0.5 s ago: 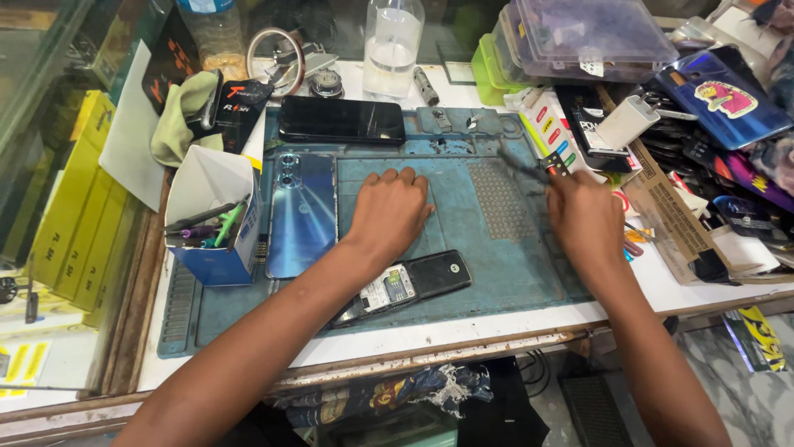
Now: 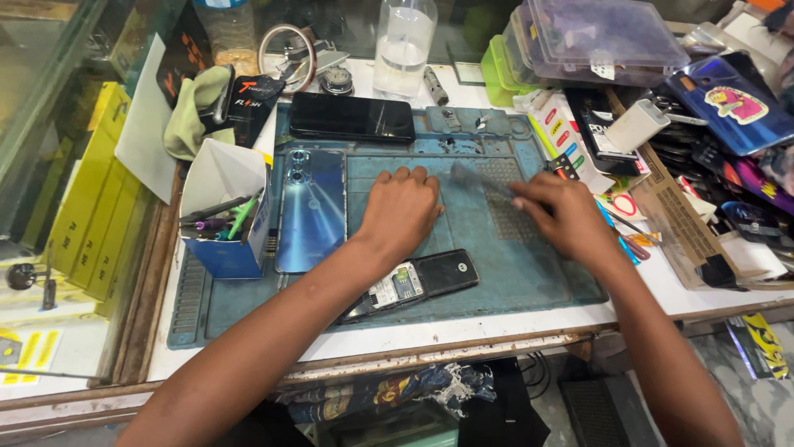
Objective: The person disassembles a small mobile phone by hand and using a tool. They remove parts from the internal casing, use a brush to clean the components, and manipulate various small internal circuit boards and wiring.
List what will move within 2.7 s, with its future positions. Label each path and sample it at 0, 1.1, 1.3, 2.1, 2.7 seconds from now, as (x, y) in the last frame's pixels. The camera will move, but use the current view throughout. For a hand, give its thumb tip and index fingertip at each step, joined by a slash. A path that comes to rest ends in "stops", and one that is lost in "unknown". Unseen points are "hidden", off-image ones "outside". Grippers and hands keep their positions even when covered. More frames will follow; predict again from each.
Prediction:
black cleaning brush: (486, 184) (483, 169) (486, 155) (516, 180) (567, 117)
left hand: (438, 211)/(426, 195) (450, 217)/(444, 200) (450, 218)/(444, 200) (461, 216)/(449, 162) (467, 161)/(467, 156)
right hand: (518, 200)/(514, 185) (515, 177)/(505, 161) (515, 170)/(507, 153) (547, 194)/(538, 174) (578, 149)/(582, 128)

